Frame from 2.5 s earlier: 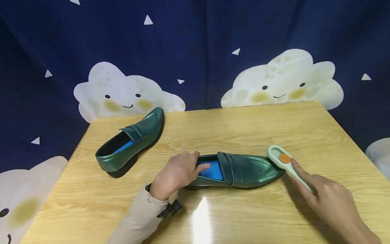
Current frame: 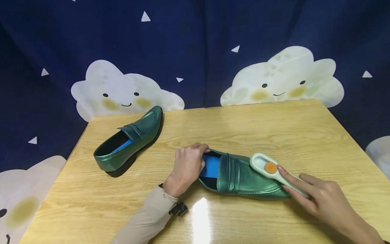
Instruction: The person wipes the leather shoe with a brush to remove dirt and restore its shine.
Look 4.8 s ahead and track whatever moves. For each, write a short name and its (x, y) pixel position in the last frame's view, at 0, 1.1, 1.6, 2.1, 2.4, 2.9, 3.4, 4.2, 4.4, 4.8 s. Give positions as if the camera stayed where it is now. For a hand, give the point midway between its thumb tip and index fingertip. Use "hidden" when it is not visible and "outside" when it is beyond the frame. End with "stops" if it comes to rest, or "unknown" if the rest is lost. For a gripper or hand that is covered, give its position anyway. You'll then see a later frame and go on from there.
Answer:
green leather loafer: (234, 174) (238, 165) (239, 165) (238, 167) (239, 168) (239, 171) (240, 173) (246, 168) (251, 177) (251, 170)
pale green shoe brush with orange button: (278, 174) (283, 165) (285, 165) (282, 163) (282, 164) (282, 168) (279, 167) (262, 185) (260, 169) (254, 186)
left hand: (205, 150) (214, 150) (213, 151) (213, 153) (212, 153) (212, 162) (212, 159) (216, 163) (220, 163) (218, 168)
right hand: (284, 181) (291, 173) (292, 172) (288, 169) (289, 168) (288, 174) (284, 175) (271, 186) (267, 177) (262, 187)

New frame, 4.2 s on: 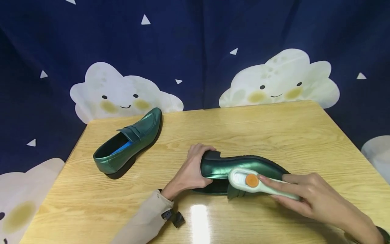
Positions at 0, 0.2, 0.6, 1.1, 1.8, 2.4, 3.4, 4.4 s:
green leather loafer: (245, 168) (250, 177) (250, 170) (250, 170) (251, 172) (251, 170) (252, 169) (252, 173)
pale green shoe brush with orange button: (261, 184) (259, 168) (253, 186) (246, 187) (238, 193) (229, 183) (227, 174) (227, 193)
right hand: (270, 186) (266, 177) (261, 186) (253, 185) (242, 190) (234, 184) (230, 180) (232, 192)

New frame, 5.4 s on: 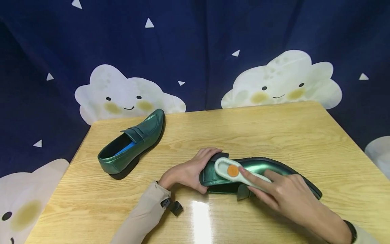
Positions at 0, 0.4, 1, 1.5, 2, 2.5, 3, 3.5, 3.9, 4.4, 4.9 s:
pale green shoe brush with orange button: (241, 175) (247, 174) (248, 185) (243, 187) (231, 194) (234, 174) (229, 183) (229, 194) (229, 193) (232, 183) (237, 175)
right hand: (245, 184) (252, 183) (255, 190) (250, 190) (235, 192) (238, 182) (234, 187) (234, 193) (234, 192) (238, 187) (240, 183)

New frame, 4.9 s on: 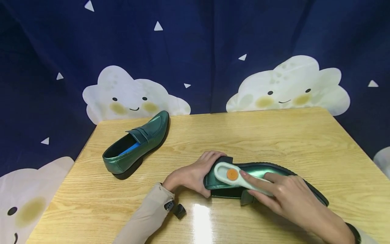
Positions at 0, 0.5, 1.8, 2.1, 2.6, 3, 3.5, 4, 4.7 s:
pale green shoe brush with orange button: (241, 179) (238, 201) (247, 184) (252, 181) (249, 190) (252, 188) (257, 193) (262, 189) (275, 197)
right hand: (244, 187) (244, 199) (254, 193) (259, 193) (257, 195) (261, 193) (268, 198) (272, 195) (288, 202)

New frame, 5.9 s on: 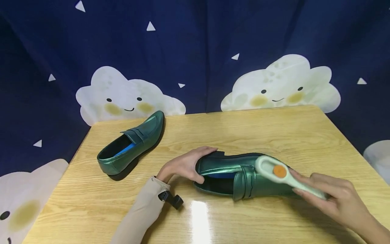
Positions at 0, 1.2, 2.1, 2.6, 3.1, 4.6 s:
green leather loafer: (249, 176) (246, 168) (244, 164) (196, 153) (168, 149) (163, 153)
pale green shoe brush with orange button: (286, 177) (297, 174) (307, 168) (301, 157) (309, 149) (307, 154)
left hand: (212, 163) (216, 152) (208, 157) (163, 160) (134, 163) (133, 164)
right hand: (296, 184) (308, 182) (312, 173) (306, 165) (314, 158) (313, 163)

